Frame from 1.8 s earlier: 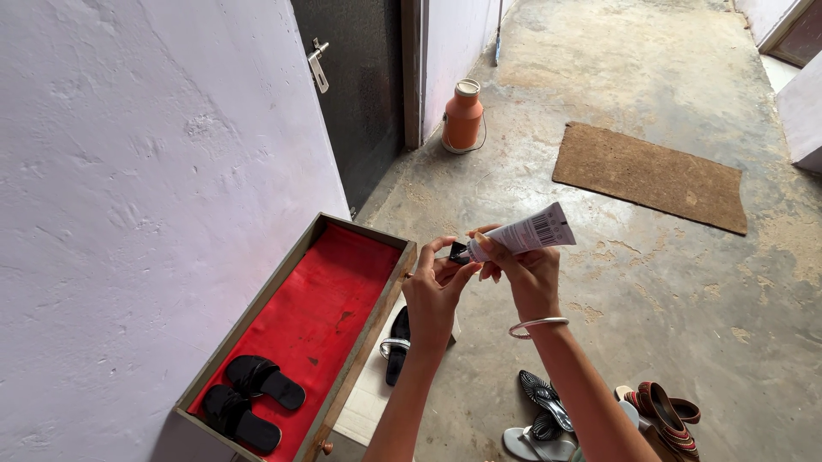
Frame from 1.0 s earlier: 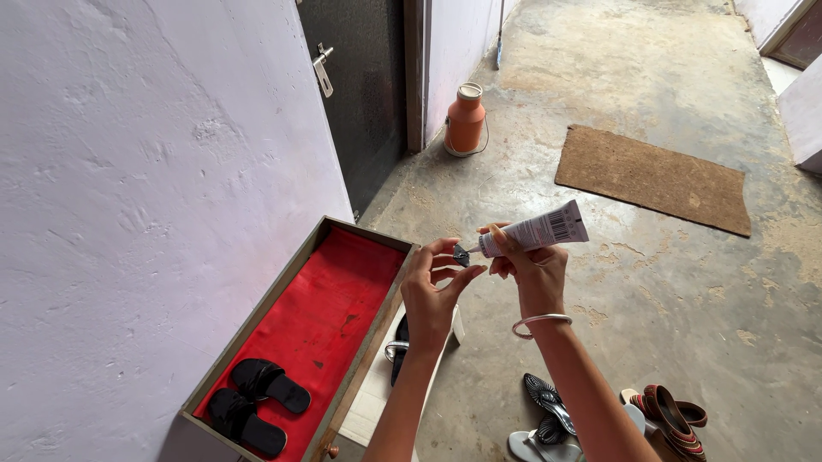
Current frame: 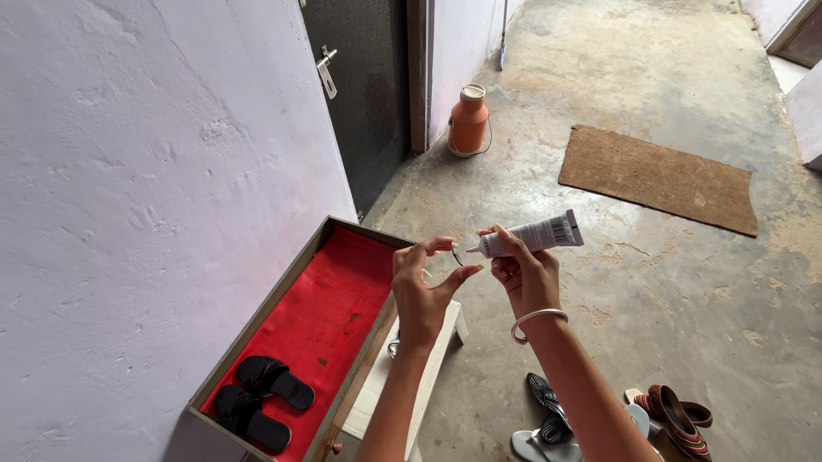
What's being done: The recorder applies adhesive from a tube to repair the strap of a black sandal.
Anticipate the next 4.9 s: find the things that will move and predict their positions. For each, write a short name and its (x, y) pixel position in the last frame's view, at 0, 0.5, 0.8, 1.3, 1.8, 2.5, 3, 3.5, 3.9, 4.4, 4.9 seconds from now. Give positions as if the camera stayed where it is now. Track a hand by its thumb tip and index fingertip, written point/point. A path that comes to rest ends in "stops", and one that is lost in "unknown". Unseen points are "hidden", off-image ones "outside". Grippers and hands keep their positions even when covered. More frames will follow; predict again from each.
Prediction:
white adhesive tube: (532, 236) (518, 255) (505, 268) (494, 279) (478, 300) (473, 320) (473, 320) (470, 321) stops
square rhinestone ornament: (457, 257) (440, 268) (441, 274) (433, 297) (426, 316) (421, 322) stops
left hand: (480, 270)/(448, 241) (456, 283)/(433, 252) (454, 290)/(437, 259) (440, 310)/(431, 284) (428, 326)/(424, 306) (422, 332)/(420, 314) (425, 335)/(423, 317) stops
right hand: (504, 231)/(491, 230) (511, 245)/(496, 245) (503, 259)/(490, 258) (495, 271)/(481, 273) (485, 292)/(481, 287) (477, 313)/(470, 311) (476, 311)/(466, 313) (473, 314)/(463, 316) stops

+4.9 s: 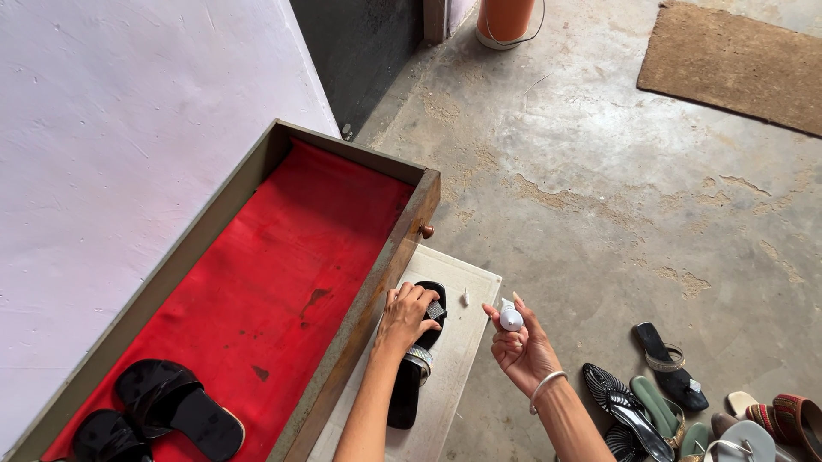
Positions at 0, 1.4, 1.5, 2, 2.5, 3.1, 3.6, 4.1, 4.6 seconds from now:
white adhesive tube: (511, 317) (551, 297) (556, 293) (583, 261) (604, 219) (618, 207) (625, 212) (636, 215) (652, 220)
small white tube cap: (465, 298) (490, 293) (503, 296) (519, 263) (533, 225) (542, 208) (545, 210) (564, 220) (569, 227)
left hand: (437, 327)/(436, 296) (495, 300)/(486, 286) (508, 301)/(499, 294) (531, 263)/(519, 253) (553, 216)/(533, 208) (569, 205)/(543, 196) (579, 208)/(550, 196) (598, 220)/(565, 205) (607, 232)/(573, 215)
right hand: (520, 305)/(499, 301) (555, 284)/(536, 288) (559, 277)/(542, 285) (590, 239)/(555, 254) (612, 191)/(568, 213) (627, 176)/(575, 199) (630, 178)/(577, 204) (650, 186)/(589, 206) (659, 184)/(603, 212)

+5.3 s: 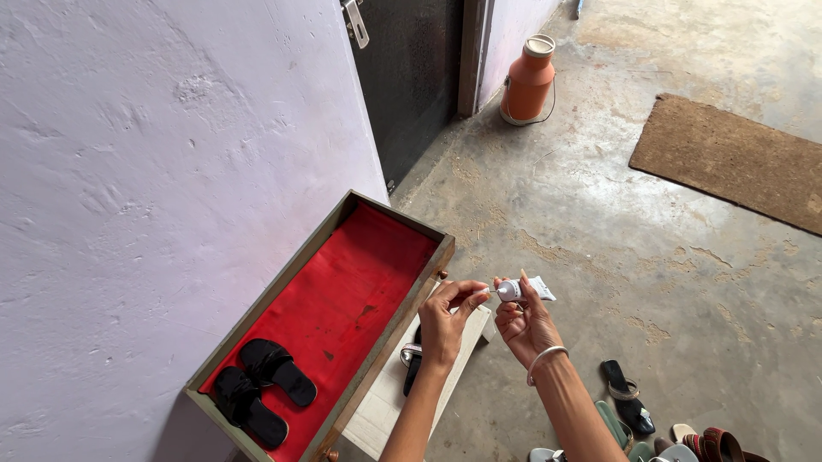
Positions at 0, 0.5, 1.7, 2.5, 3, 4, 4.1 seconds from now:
white adhesive tube: (523, 290) (525, 291) (525, 291) (514, 308) (465, 313) stops
small white tube cap: (484, 290) (483, 292) (479, 300) (460, 325) (416, 329) (428, 322) (428, 321)
left hand: (487, 294)/(484, 287) (486, 297)/(483, 289) (489, 299)/(475, 278) (467, 320)/(457, 308) (411, 300)/(407, 335) (424, 301)/(421, 322) (425, 302)/(423, 326)
right hand: (525, 278)/(509, 283) (526, 280)/(509, 284) (512, 281)/(501, 286) (495, 304)/(488, 305) (471, 311)/(464, 312) (496, 296)/(485, 309) (495, 295)/(484, 309)

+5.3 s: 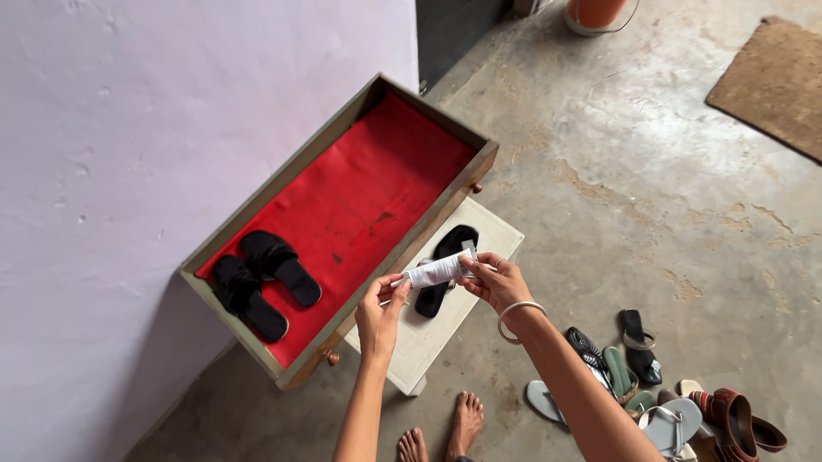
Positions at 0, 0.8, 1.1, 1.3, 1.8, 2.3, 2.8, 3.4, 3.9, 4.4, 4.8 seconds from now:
white adhesive tube: (439, 269) (397, 287) (394, 296) (395, 292) (392, 306) stops
black sandal with silver strap: (444, 271) (444, 271) (444, 271) (444, 271) (444, 271) (437, 272) (445, 273) (499, 241) (560, 217) (573, 214) (581, 233)
square rhinestone ornament: (467, 245) (467, 245) (467, 245) (467, 245) (467, 245) (467, 245) (460, 240) (522, 178) (677, 63) (740, 10) (717, 58)
small white tube cap: (398, 282) (374, 311) (373, 317) (375, 314) (371, 327) stops
left hand: (406, 282)/(401, 278) (385, 315)/(377, 308) (384, 331)/(375, 313) (385, 329)/(373, 310) (416, 291)/(407, 275) (414, 280)/(414, 269) (429, 282)/(424, 270) (462, 272)/(454, 210) (548, 127)/(528, 97) (569, 110)/(549, 89) (561, 122)/(542, 103)
right hand: (468, 257)/(467, 262) (424, 275)/(422, 269) (421, 286)/(420, 281) (417, 286)/(417, 278) (470, 267)/(466, 262) (465, 268)/(470, 264) (465, 262)/(465, 259) (500, 221)/(498, 209) (525, 185)/(514, 151) (528, 176)/(520, 144) (529, 188)/(519, 147)

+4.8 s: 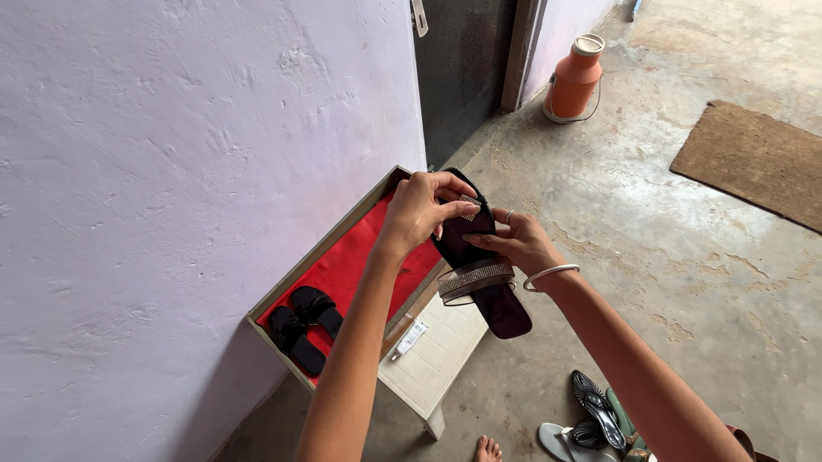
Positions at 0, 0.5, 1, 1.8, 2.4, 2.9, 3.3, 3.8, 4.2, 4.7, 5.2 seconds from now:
black sandal with silver strap: (477, 255) (482, 256) (483, 263) (485, 291) (492, 302) stops
square rhinestone ornament: (470, 208) (477, 205) (481, 210) (487, 237) (490, 251) (493, 249) (493, 251) (496, 251) (493, 256) stops
left hand: (476, 210)/(470, 200) (484, 207)/(477, 198) (484, 207)/(478, 203) (479, 226)/(473, 219) (483, 230)/(478, 222) (484, 228)/(477, 221) (488, 230)/(479, 223) (487, 204)/(486, 217) (495, 232)/(488, 222) stops
right hand: (473, 240)/(471, 218) (480, 237)/(477, 217) (479, 240)/(475, 223) (475, 253)/(470, 235) (482, 259)/(478, 239) (480, 255)/(475, 236) (483, 257)/(478, 237) (491, 262)/(486, 239) stops

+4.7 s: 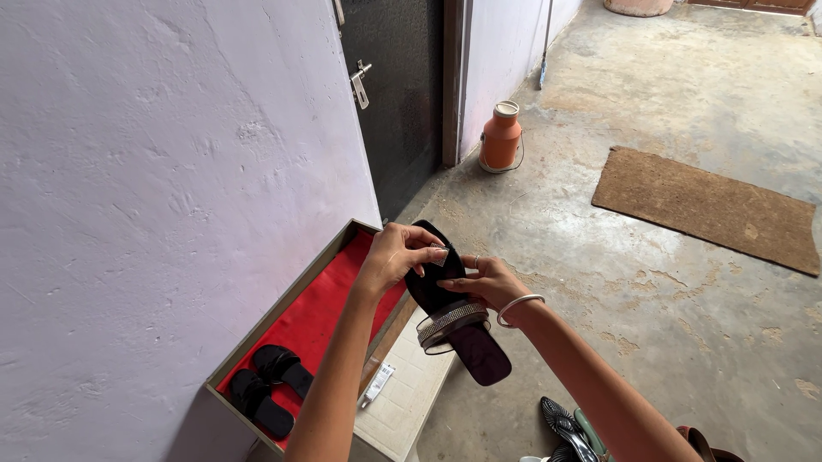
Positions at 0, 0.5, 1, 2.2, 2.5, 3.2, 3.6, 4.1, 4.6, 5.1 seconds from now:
black sandal with silver strap: (451, 304) (450, 306) (453, 306) (470, 285) (481, 266) (470, 284) (469, 289) stops
square rhinestone ornament: (439, 255) (438, 256) (438, 257) (441, 252) (446, 263) (443, 247) (443, 244) (446, 245) (452, 246) (460, 247)
left hand: (445, 255)/(439, 249) (445, 256)/(439, 249) (443, 257)/(438, 251) (411, 217)/(406, 213) (400, 230)/(405, 231) (407, 235)/(412, 233) (457, 256)/(433, 222) (454, 260)/(441, 229) (453, 242)/(436, 231) (462, 246)/(451, 244)
right hand: (446, 283)/(441, 265) (446, 284)/(442, 267) (447, 284)/(441, 266) (457, 275)/(459, 254) (470, 260)/(468, 250) (460, 271)/(462, 251) (460, 271)/(463, 254) stops

